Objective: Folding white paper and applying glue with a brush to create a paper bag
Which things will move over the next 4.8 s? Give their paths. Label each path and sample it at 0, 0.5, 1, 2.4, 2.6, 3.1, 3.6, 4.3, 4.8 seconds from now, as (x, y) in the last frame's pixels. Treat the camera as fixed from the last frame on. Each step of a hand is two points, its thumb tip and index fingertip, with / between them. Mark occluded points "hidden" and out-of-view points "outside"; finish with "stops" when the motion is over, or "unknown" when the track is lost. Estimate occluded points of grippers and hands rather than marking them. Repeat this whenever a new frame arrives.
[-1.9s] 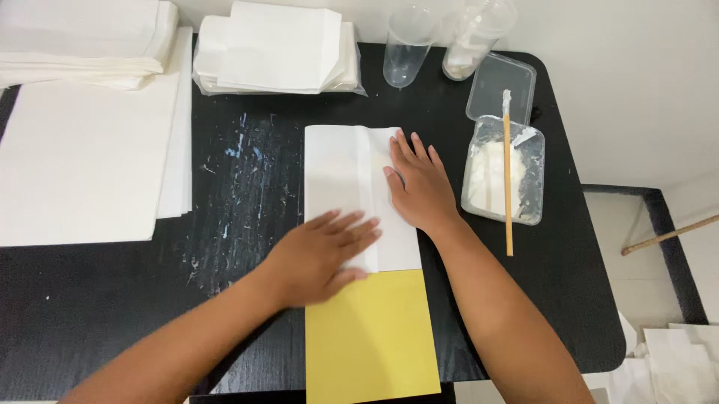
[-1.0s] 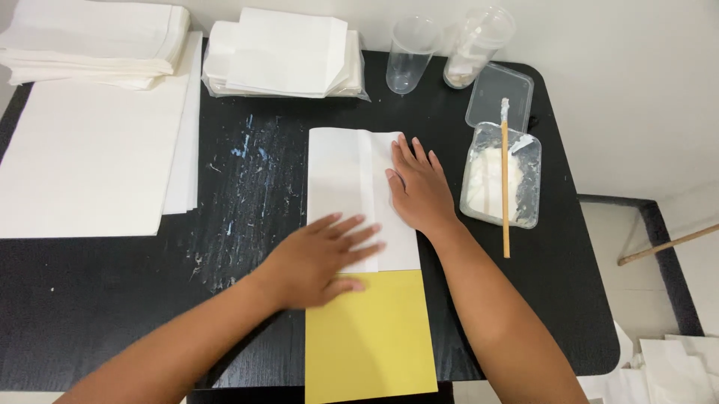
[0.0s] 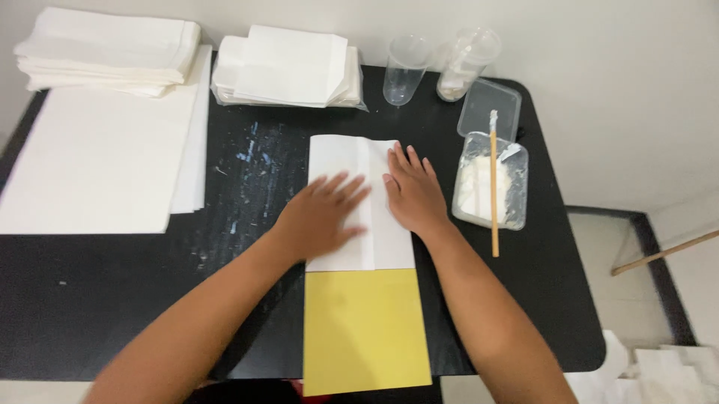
left hand: (366, 229)/(369, 187) (368, 223)/(377, 180) (374, 186)/(372, 148) (367, 271)/(377, 233) (371, 227)/(375, 190) (372, 229)/(377, 185) (373, 180)/(372, 148) (333, 190)/(339, 165) (327, 181)/(330, 160)
right hand: (386, 173)/(389, 151) (387, 174)/(389, 151) (387, 176)/(389, 151) (388, 175)/(390, 148) (388, 175)/(390, 149) (388, 175)/(391, 149) (389, 173)/(392, 148) (385, 177)/(373, 158) (385, 176)/(396, 150)

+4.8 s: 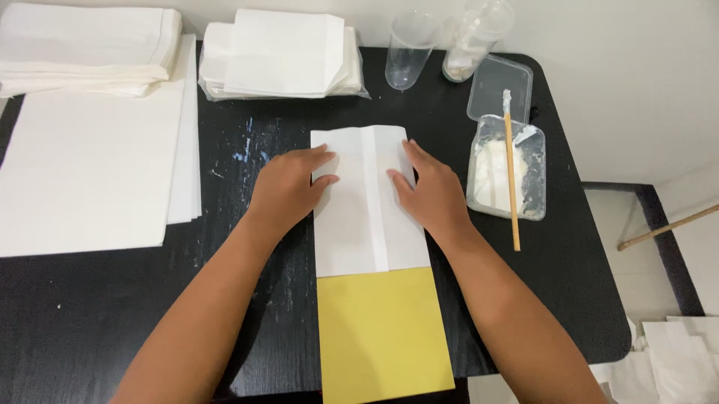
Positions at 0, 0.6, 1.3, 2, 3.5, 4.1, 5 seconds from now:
left hand: (331, 179)/(333, 156) (328, 166)/(327, 151) (343, 169)/(337, 148) (381, 213)/(378, 140) (363, 159)/(362, 136) (377, 168)/(376, 129) (342, 162)/(330, 149)
right hand: (393, 169)/(403, 140) (394, 162)/(397, 147) (384, 166)/(393, 152) (374, 175)/(394, 135) (386, 177)/(387, 153) (385, 176)/(390, 148) (388, 171)/(394, 150)

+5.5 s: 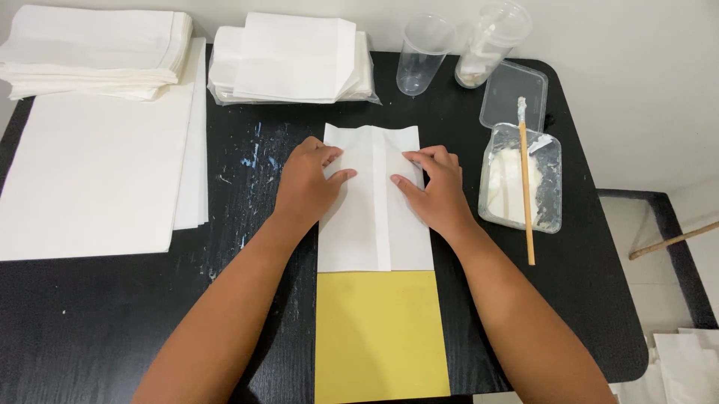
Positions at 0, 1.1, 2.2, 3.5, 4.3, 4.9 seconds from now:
left hand: (349, 170)/(339, 154) (353, 209)/(359, 190) (416, 198)/(387, 187) (378, 209)/(384, 165) (380, 200)/(376, 188) (386, 219)/(363, 163)
right hand: (396, 178)/(403, 158) (411, 201)/(390, 173) (420, 193)/(410, 149) (399, 180)/(398, 155) stops

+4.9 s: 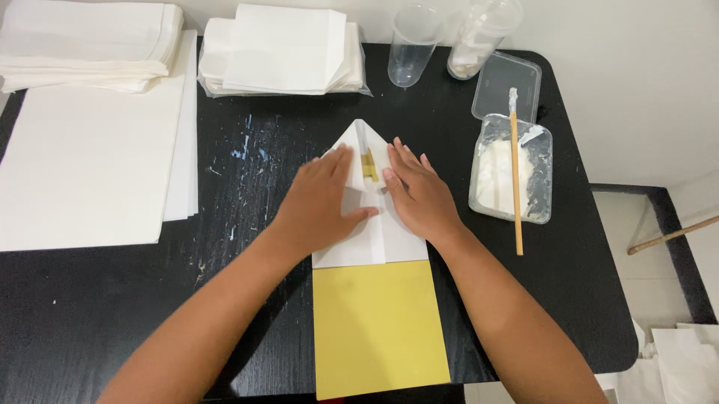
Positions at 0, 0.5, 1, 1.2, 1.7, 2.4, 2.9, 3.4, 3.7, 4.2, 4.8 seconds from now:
left hand: (374, 210)/(351, 153) (371, 230)/(368, 191) (377, 206)/(380, 195) (380, 216)/(375, 178) (377, 230)/(366, 197) (352, 222)/(357, 210) (380, 207)/(382, 142) (381, 220)/(386, 141) (381, 221)/(385, 141) (377, 220)/(378, 140) (358, 201)/(352, 159)
right hand: (386, 168)/(388, 145) (382, 179)/(384, 149) (388, 169)/(384, 147) (386, 171)/(383, 147) (375, 188)/(382, 150) (367, 206)/(379, 153) (365, 215)/(384, 156) (393, 171)/(399, 142) (393, 172)/(393, 145) (369, 203)/(388, 154) (364, 203)/(384, 153)

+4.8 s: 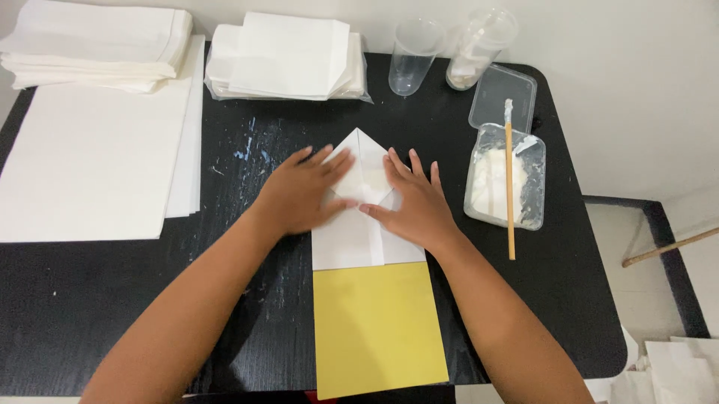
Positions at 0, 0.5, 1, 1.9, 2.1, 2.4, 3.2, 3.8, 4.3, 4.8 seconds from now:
left hand: (357, 203)/(352, 162) (378, 178)/(374, 142) (367, 216)/(380, 189) (341, 200)/(365, 172) (343, 199)/(364, 182) (350, 201)/(364, 183) (354, 180)/(355, 174) (349, 173)/(344, 166) (356, 167)/(333, 143) (351, 186)/(335, 141)
right hand: (363, 205)/(384, 157) (364, 208)/(385, 160) (362, 209)/(386, 160) (387, 197)/(369, 174) (377, 203)/(361, 192) (361, 204)/(359, 205) (363, 168)/(361, 159) (385, 170)/(408, 162) (371, 177)/(402, 155) (368, 179)/(404, 144)

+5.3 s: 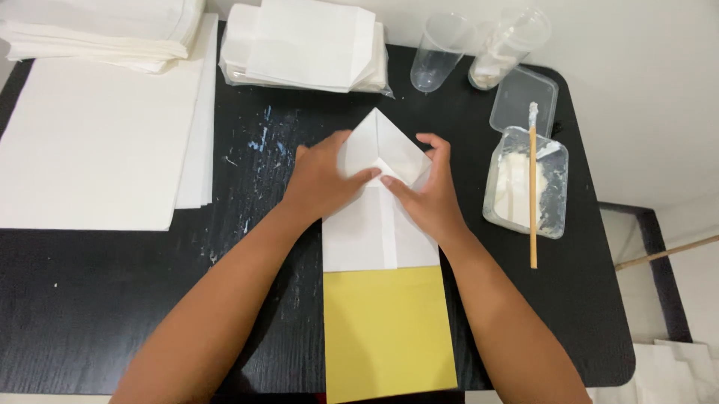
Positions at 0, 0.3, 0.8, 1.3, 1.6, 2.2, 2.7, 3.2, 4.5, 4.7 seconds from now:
white paper bag wrapped around a yellow card: (381, 242) (380, 240) (383, 238) (383, 243) (379, 241) (383, 257) (373, 289) (387, 280) (390, 279) (391, 275)
left hand: (374, 173)/(357, 136) (380, 159)/(359, 133) (376, 165)/(359, 136) (379, 180)/(365, 146) (369, 176)/(358, 144) (378, 169)/(368, 169) (374, 175)/(370, 172) (363, 166)/(365, 161) (376, 173)/(387, 165) (390, 176)/(397, 180)
right hand: (385, 178)/(421, 137) (400, 162)/(424, 133) (399, 163)/(432, 137) (395, 159)/(418, 156) (402, 178)/(415, 146) (380, 175)/(409, 167) (349, 203)/(375, 183) (367, 197)/(395, 179) (373, 192)/(399, 176) (378, 189)/(402, 175)

